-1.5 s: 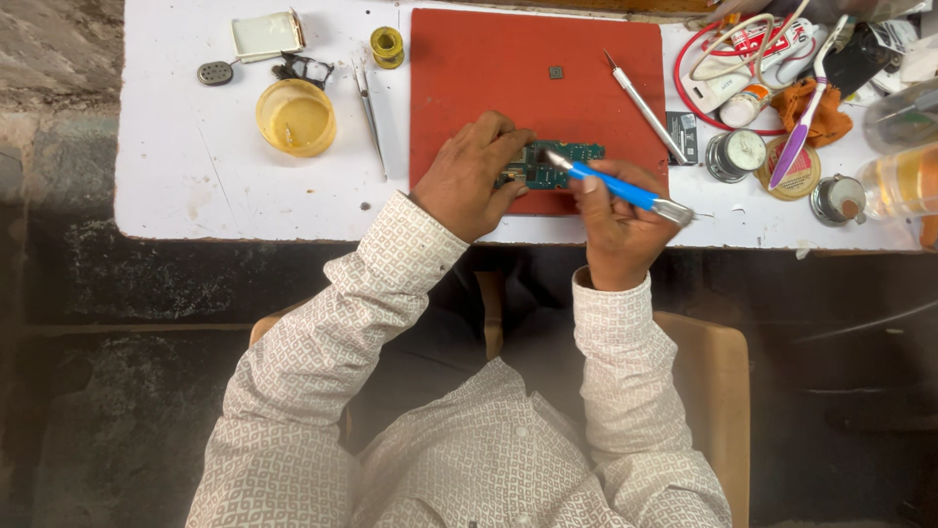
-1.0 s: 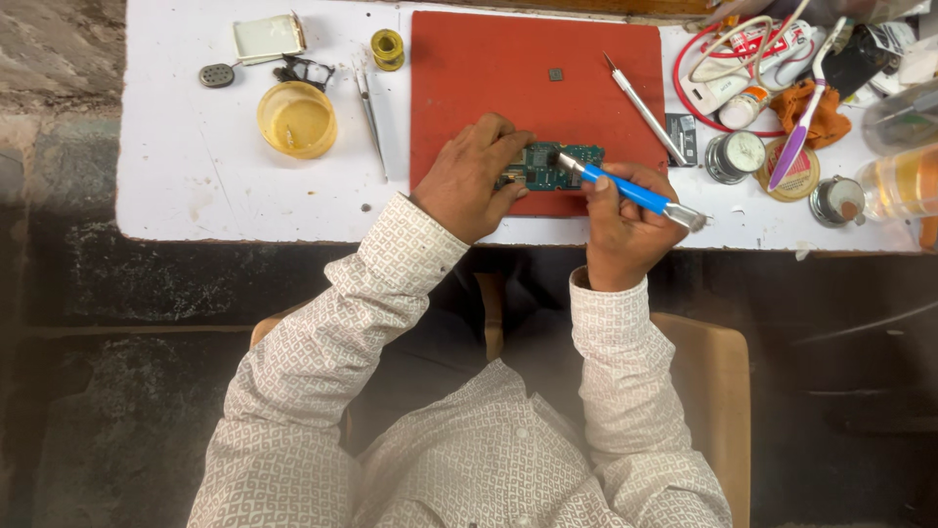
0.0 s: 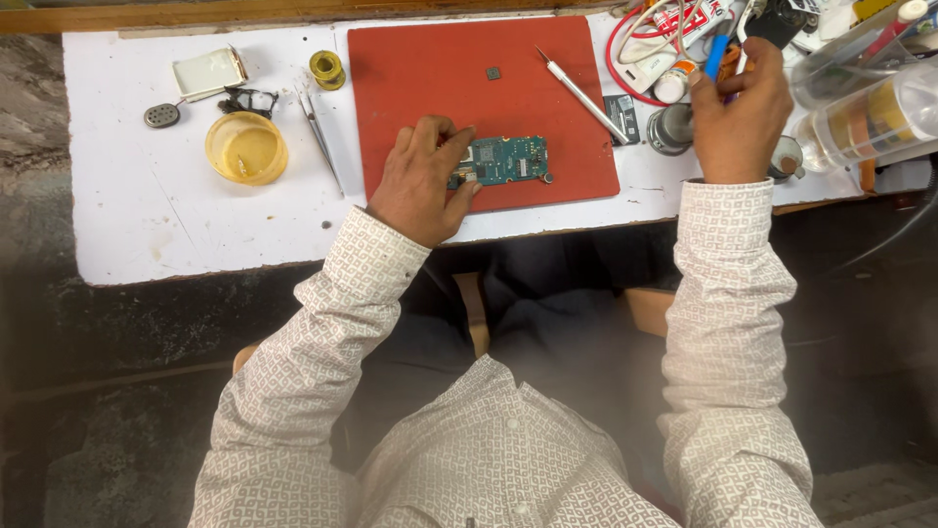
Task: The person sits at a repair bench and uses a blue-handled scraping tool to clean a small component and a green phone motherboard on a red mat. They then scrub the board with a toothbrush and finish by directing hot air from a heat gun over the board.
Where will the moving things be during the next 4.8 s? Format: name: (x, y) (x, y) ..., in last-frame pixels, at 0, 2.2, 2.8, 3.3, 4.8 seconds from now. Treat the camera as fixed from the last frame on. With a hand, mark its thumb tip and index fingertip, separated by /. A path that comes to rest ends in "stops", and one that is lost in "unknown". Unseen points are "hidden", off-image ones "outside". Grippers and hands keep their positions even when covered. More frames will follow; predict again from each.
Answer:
green phone motherboard: (497, 161) (485, 147) (520, 177) (516, 178) (465, 159)
clear plastic bottle: (875, 116) (906, 198) (514, 303) (510, 302) hidden
left hand: (471, 188)/(470, 133) (468, 154)/(461, 125) (501, 180)/(492, 155) (495, 179)/(490, 156) (444, 147)/(442, 125)
right hand: (703, 82)/(743, 51) outside (527, 226)/(540, 181) (519, 219)/(532, 175) unknown

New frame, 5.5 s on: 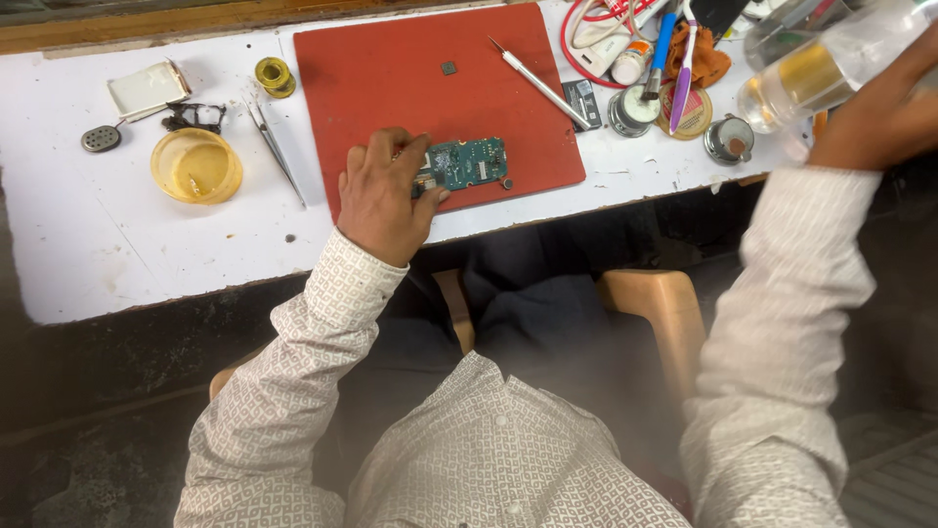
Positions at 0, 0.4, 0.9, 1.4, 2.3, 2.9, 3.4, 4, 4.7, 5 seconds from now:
green phone motherboard: (456, 166) (439, 173) (440, 174) (437, 174) (434, 172) (433, 172) (432, 175) (432, 177) (425, 175) (400, 145)
purple and white toothbrush: (686, 62) (686, 50) (533, 211) (462, 233) (453, 230) (452, 230) (448, 233) (443, 235) (572, 199) (589, 202)
left hand: (438, 198)/(424, 142) (434, 200)/(419, 153) (439, 203)/(424, 159) (445, 204)/(431, 162) (445, 203)/(430, 160) (443, 203)/(430, 162) (446, 205)/(429, 165) (443, 205)/(427, 164) (419, 187)/(406, 155) (388, 162)/(370, 132)
right hand: (846, 31)/(881, 17) (687, 102)/(702, 74) (578, 258)/(573, 213) (513, 277)/(505, 231) (514, 273)/(504, 230) (512, 273)/(501, 231) (506, 276)/(497, 229) (506, 272)/(497, 224) (591, 253)/(600, 212) (596, 253)/(606, 213)

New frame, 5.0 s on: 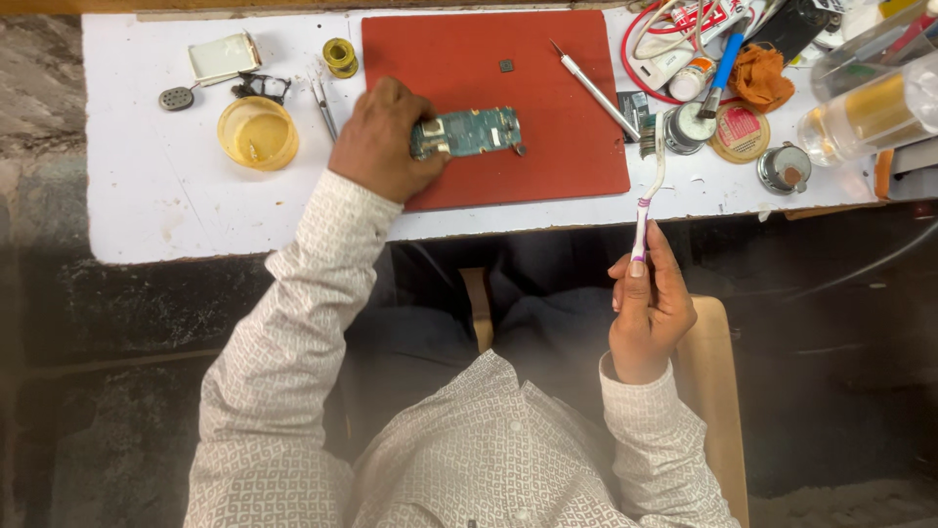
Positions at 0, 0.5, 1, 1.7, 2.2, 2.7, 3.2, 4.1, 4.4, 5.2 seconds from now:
green phone motherboard: (465, 133) (443, 71) stops
purple and white toothbrush: (643, 205) (644, 209) (645, 212) (649, 222) (592, 210) (565, 216) (602, 143) (526, 215) (528, 230) (523, 208)
small square chip: (506, 65) (506, 65) (506, 65) (499, 130) (495, 162) (501, 162) (499, 159) hidden hidden hidden
left hand: (439, 154)/(425, 123) (411, 91)/(391, 62) (481, 81)/(473, 56) (501, 87)/(485, 81) (486, 168)/(477, 163) (491, 195)/(494, 166) (487, 192)/(484, 157) (486, 156)/(468, 155) (483, 158)/(467, 155) (492, 152)/(470, 150)

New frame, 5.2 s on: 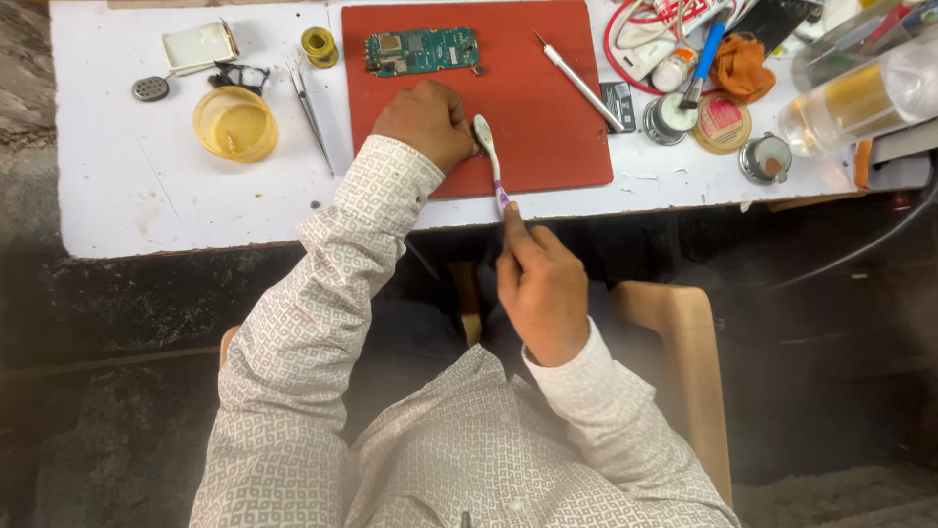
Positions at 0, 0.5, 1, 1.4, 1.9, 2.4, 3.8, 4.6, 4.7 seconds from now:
green phone motherboard: (422, 51) (422, 51) (422, 51) (422, 51) (422, 51) (422, 51) (425, 46) (440, 83) (447, 104)
purple and white toothbrush: (501, 195) (519, 223) (512, 206) (509, 195) (521, 183) (616, 141) (757, 62) stops
small square chip: hidden (483, 145) (482, 145) (481, 146) (502, 66) stops
left hand: (474, 142)/(452, 140) (476, 145)/(455, 140) (469, 142)/(456, 138) (466, 141)/(457, 138) (470, 142)/(459, 138) (490, 138)/(462, 134) (407, 68)/(387, 18) (424, 100)/(421, 49) (432, 120)/(429, 67)
right hand: (514, 257)/(512, 216) (536, 269)/(530, 233) (530, 249)/(522, 214) (529, 235)/(523, 200) (543, 225)/(537, 196) (611, 202)/(620, 165) (550, 157)/(553, 142) (530, 109)/(537, 98) (532, 96)/(538, 86)

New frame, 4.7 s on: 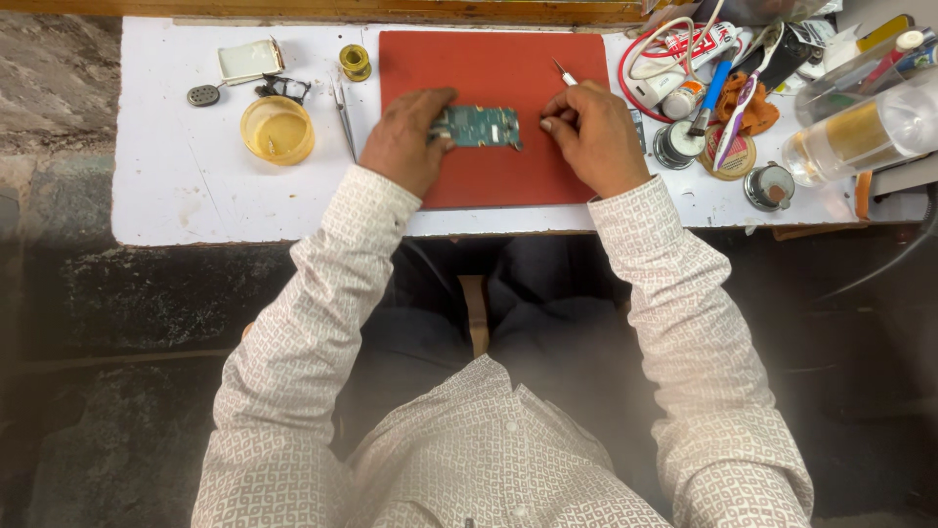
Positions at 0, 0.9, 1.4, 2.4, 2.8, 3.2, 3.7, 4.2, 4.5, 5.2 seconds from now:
green phone motherboard: (469, 126) (512, 174) (511, 171) (499, 173) (509, 183) (527, 186) stops
black hot air gun: hidden hidden hidden hidden hidden (674, 302) (651, 311) (640, 313) (640, 309) (641, 305)
left hand: (450, 142)/(451, 94) (492, 194)/(493, 152) (490, 192)/(480, 148) (475, 192)/(464, 148) (490, 207)/(477, 160) (507, 212)/(504, 166) stops
right hand: (546, 125)/(552, 116) (543, 89)/(539, 77) outside outside outside (685, 333)/(710, 285) (644, 341)/(668, 294) (646, 343)/(665, 296) (646, 338)/(665, 292) (643, 334)/(666, 287)

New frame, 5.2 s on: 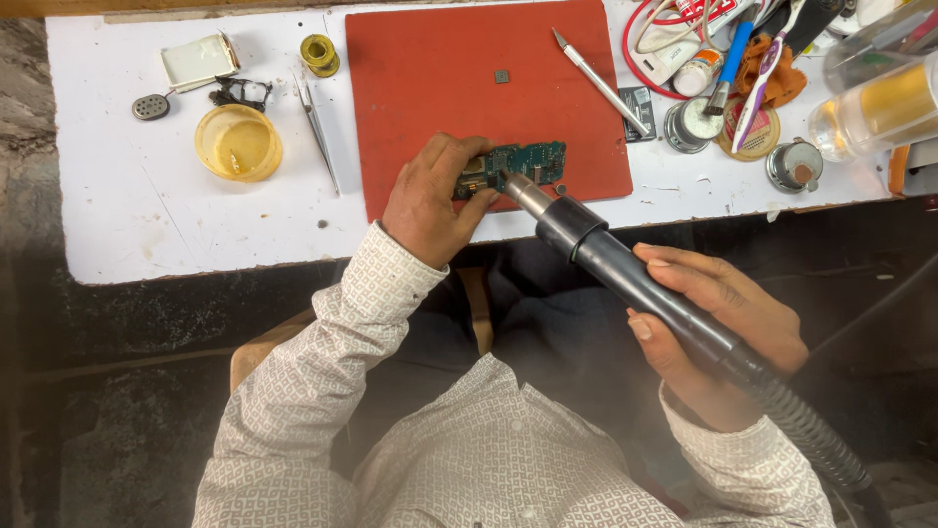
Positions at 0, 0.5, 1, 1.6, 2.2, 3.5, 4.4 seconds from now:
black hot air gun: (632, 282) (629, 278) (633, 270) (626, 275) (629, 271) (632, 159) (631, 152)
left hand: (491, 196)/(487, 148) (484, 194)/(485, 136) (484, 195)/(483, 131) stops
right hand: (634, 311)/(657, 262) (635, 306)/(654, 258) (632, 303)/(657, 257) (628, 305)/(652, 256) (628, 305)/(653, 255) (630, 184)/(653, 153) (630, 168)/(648, 135)

